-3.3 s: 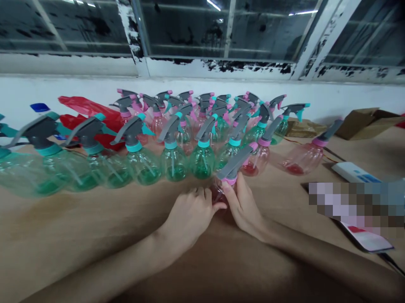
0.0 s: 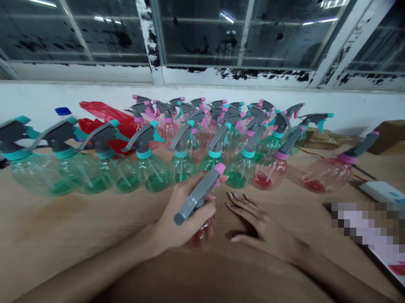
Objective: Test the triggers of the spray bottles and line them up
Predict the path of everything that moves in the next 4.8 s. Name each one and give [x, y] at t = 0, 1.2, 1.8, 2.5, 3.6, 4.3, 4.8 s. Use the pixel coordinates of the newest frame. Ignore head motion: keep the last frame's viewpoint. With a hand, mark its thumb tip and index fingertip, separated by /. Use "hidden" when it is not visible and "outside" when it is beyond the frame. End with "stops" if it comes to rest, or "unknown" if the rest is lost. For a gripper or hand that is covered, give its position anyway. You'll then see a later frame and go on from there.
left hand: [212, 203]/[228, 182] [212, 202]/[226, 192] [210, 206]/[219, 203] [213, 202]/[225, 192] unknown

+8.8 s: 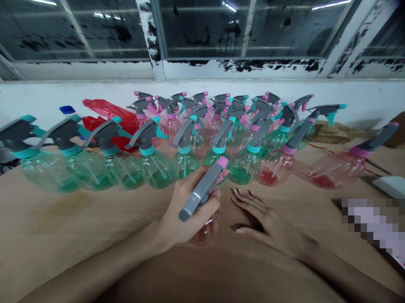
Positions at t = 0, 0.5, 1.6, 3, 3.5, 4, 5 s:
pink spray bottle with grey head: [203, 209] [203, 208] [280, 210] hidden [309, 157] stops
pink spray bottle with grey head: [343, 165] [343, 165] [343, 165] [343, 165] [343, 165] [337, 155] [231, 211]
left hand: [218, 194]/[216, 197] [218, 193]/[222, 193] [296, 194]/[297, 184] [271, 221]/[278, 206] [269, 220]/[277, 205] [270, 219]/[278, 203] [243, 234]/[235, 172]

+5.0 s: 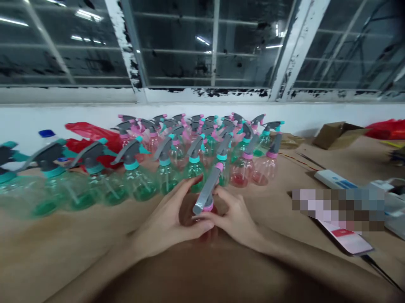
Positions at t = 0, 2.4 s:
pink spray bottle with grey head: [206, 210] [172, 212]
left hand: [209, 221]/[203, 176] [179, 198]/[185, 195]
right hand: [197, 213]/[203, 202] [213, 220]/[207, 202]

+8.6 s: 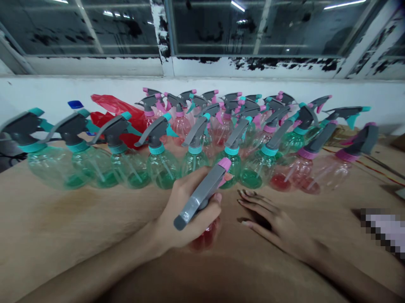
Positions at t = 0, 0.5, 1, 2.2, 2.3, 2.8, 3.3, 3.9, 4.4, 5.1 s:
pink spray bottle with grey head: [204, 214] [201, 213] [201, 213] [203, 212] [203, 212] [203, 214] [206, 218] [334, 245] outside [379, 162]
left hand: [216, 194]/[225, 187] [213, 199]/[216, 200] [216, 194]/[227, 185] [214, 195]/[221, 188] [215, 196]/[224, 188] [213, 196]/[223, 194] [217, 191]/[226, 180] [315, 206]/[308, 187] outside/[379, 171] [311, 200]/[303, 194]
right hand: [248, 223]/[239, 201] [248, 224]/[239, 201] [248, 224]/[239, 201] [248, 225]/[239, 201] [248, 224]/[239, 200] [248, 224]/[239, 201] [247, 224]/[239, 201] [290, 289]/[279, 214] outside [356, 173]/[367, 156]

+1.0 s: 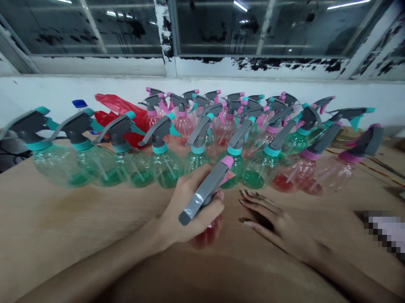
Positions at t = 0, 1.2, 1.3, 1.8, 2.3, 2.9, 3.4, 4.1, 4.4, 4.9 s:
pink spray bottle with grey head: [206, 211] [208, 211] [208, 211] [209, 212] [211, 216] [339, 245] outside [384, 164] [397, 164] outside
left hand: [219, 194]/[230, 184] [217, 194]/[225, 187] [219, 195]/[228, 187] [217, 196]/[226, 193] [220, 191]/[230, 179] [319, 206]/[311, 187] outside/[384, 173] [314, 201]/[306, 195] [319, 203]/[311, 198] [236, 206]/[236, 199]
right hand: [250, 224]/[241, 201] [250, 225]/[242, 201] [250, 224]/[241, 200] [250, 224]/[241, 201] [249, 224]/[241, 201] [293, 289]/[282, 214] outside [361, 174]/[372, 157] [373, 183]/[395, 156] [290, 218]/[274, 191]

